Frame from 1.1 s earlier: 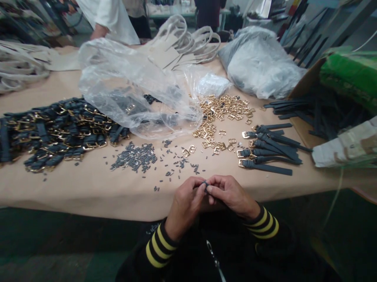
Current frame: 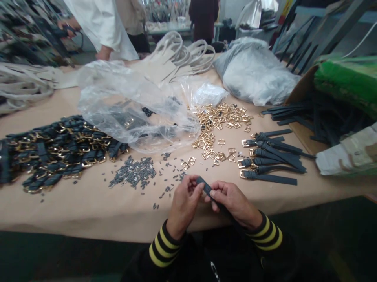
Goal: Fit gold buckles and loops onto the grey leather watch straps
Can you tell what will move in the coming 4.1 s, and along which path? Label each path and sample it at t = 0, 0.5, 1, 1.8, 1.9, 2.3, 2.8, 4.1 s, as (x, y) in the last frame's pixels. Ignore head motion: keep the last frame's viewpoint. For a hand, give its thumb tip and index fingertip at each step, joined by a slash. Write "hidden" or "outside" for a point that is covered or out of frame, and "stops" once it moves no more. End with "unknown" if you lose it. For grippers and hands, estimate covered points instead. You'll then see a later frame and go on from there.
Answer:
grey leather watch strap: (220, 205) (229, 185) (231, 185) (231, 191) (232, 193) (214, 190) (215, 200) (213, 196)
small grey leather loop: hidden hidden hidden hidden hidden (190, 177) (201, 192) hidden
bunch of small grey loops: hidden (192, 125) (199, 131) (198, 143) stops
left hand: (205, 188)/(202, 183) (186, 130)/(185, 122) (203, 132)/(205, 127) (186, 159)/(187, 158) (184, 157)/(185, 156) (190, 176)/(186, 174) (199, 191)/(198, 194) (196, 182)/(196, 189)
right hand: (209, 194)/(208, 200) (220, 171)/(218, 180) (223, 169)/(219, 176) (222, 172)/(219, 176) (222, 172)/(219, 176) (207, 187)/(208, 195) (210, 198)/(210, 203) (210, 193)/(210, 199)

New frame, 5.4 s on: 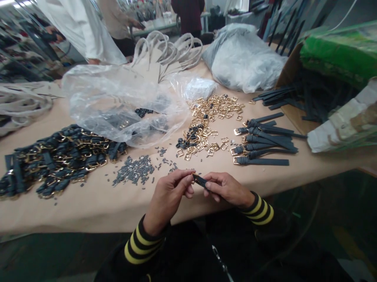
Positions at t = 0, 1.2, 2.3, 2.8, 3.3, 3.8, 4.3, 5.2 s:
grey leather watch strap: (210, 188) (212, 189) (209, 197) (209, 191) (211, 194) (211, 196) (214, 197) (209, 198)
gold buckle: (195, 177) (204, 188) (203, 194) (204, 189) (204, 189) (203, 190) (204, 191) (201, 196)
left hand: (195, 179)/(197, 174) (205, 187)/(207, 187) (203, 186)/(202, 188) (202, 187)/(204, 192) (201, 187)/(199, 186) (199, 190)/(199, 187) (199, 190)/(200, 188) (201, 196)/(202, 196)
right hand: (205, 185)/(200, 187) (209, 188)/(204, 186) (206, 192)/(202, 190) (208, 189)/(207, 191) (206, 190)/(208, 185) (205, 190)/(207, 189) (205, 188)/(207, 188) (202, 196)/(208, 193)

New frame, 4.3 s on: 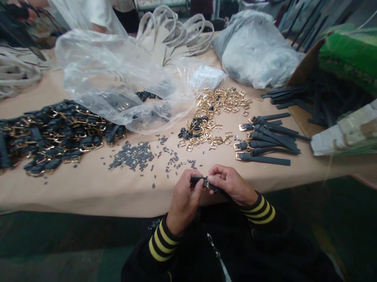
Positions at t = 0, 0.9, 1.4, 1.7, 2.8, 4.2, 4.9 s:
grey leather watch strap: (216, 189) (211, 190) (212, 196) (214, 191) (200, 160) (206, 164) (210, 165)
gold buckle: (206, 183) (202, 187) (200, 195) (195, 189) (175, 170) (187, 177) (190, 179)
small grey leather loop: hidden hidden hidden hidden (192, 163) (201, 168) (201, 170)
left hand: (201, 181)/(202, 179) (204, 187)/(204, 187) (200, 194)/(199, 195) (201, 189)/(193, 191) (185, 166)/(183, 169) (196, 177)/(195, 181) (198, 177)/(197, 182)
right hand: (208, 179)/(209, 180) (204, 187)/(209, 185) (207, 195)/(209, 194) (205, 193)/(207, 194) (197, 134)/(196, 135) (206, 174)/(205, 171) (206, 177)/(201, 173)

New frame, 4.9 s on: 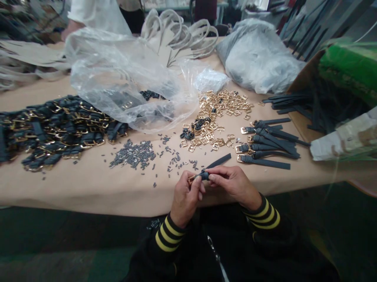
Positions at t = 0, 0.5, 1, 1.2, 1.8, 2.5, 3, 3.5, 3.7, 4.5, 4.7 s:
grey leather watch strap: (212, 166) (207, 165) (206, 166) (206, 164) (208, 167) (217, 189) (220, 189) (218, 192) (218, 191) (225, 184) (240, 163)
gold buckle: (192, 179) (192, 179) (191, 181) (193, 181) (196, 183) (192, 188) (192, 189) (196, 192) (196, 191) (206, 182) (221, 163)
small grey leather loop: (204, 171) (203, 169) (202, 170) (203, 168) (203, 173) (209, 182) (213, 189) (212, 191) (212, 190) hidden hidden
small grey leather loop: (206, 176) (203, 177) (200, 178) (203, 177) (203, 181) (208, 188) (208, 189) (208, 191) (208, 190) hidden hidden
left hand: (201, 177)/(199, 183) (197, 177)/(200, 182) (195, 176)/(197, 184) (196, 177)/(199, 184) (202, 183)/(204, 184) (205, 187)/(203, 192) (207, 187)/(201, 193) (208, 191)/(203, 196) (209, 189)/(205, 194) (213, 183)/(213, 187) (217, 168)/(217, 159)
right hand: (209, 178)/(203, 174) (207, 180)/(202, 177) (204, 181)/(201, 181) (205, 178)/(205, 178) (203, 186)/(204, 184) (210, 192)/(204, 188) (218, 194)/(217, 197) (215, 194)/(223, 199) (212, 193)/(222, 199) (219, 188)/(221, 192) (238, 164)/(238, 168)

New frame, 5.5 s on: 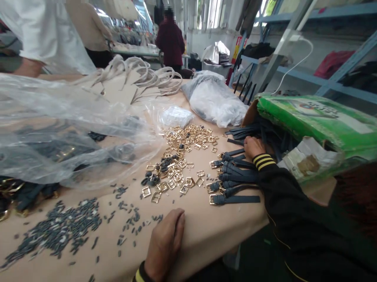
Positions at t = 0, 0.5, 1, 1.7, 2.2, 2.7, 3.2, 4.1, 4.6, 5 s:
grey leather watch strap: hidden (187, 237) (183, 251) (185, 277) (187, 276) (187, 241) (194, 237) (184, 240) (187, 258) (187, 259)
small grey leather loop: hidden hidden hidden hidden hidden hidden hidden (168, 240) (171, 248) (175, 250)
left hand: (183, 219)/(185, 214) (161, 231)/(165, 241) (154, 244)/(156, 257) (155, 247)/(156, 269) (161, 257)/(167, 248) (154, 250)/(163, 247) (148, 184)/(150, 184) (173, 246)/(170, 246) (169, 252)/(168, 244) (167, 252)/(165, 237)
right hand: (247, 145)/(246, 144) (192, 237)/(191, 236) (180, 256)/(177, 244) (167, 272)/(169, 270) (167, 264)/(169, 262) (175, 232)/(177, 232) (178, 219)/(179, 223) (178, 239)/(175, 242) (182, 257)/(185, 268) (178, 257)/(182, 269)

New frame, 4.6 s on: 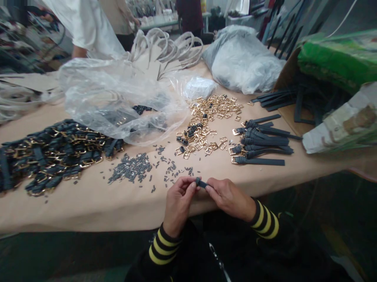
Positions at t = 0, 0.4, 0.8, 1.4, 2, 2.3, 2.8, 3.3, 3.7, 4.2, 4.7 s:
grey leather watch strap: (211, 190) (211, 189) (207, 185) (215, 173) (215, 171) (215, 169) (210, 176) (211, 178) (208, 179) (210, 190) (209, 188)
gold buckle: hidden hidden hidden hidden hidden (179, 157) (195, 173) (197, 175) (193, 174) (192, 177) (202, 184)
left hand: (197, 183)/(196, 180) (196, 183)/(194, 175) (199, 182)/(200, 191) (177, 152)/(180, 153) (175, 157)/(174, 154) (179, 157)/(180, 158) (199, 173)/(199, 173) (197, 174)/(195, 176) (193, 175)/(191, 174) (192, 175)/(190, 177) (202, 182)/(198, 182)
right hand: (207, 188)/(210, 195) (204, 187)/(207, 195) (202, 184)/(204, 189) (209, 168)/(207, 171) (208, 169)/(208, 170) (205, 169)/(207, 173) (197, 176)/(198, 178) (198, 182)/(194, 186) (203, 175)/(200, 178) (208, 189)/(204, 190) (209, 188)/(207, 189)

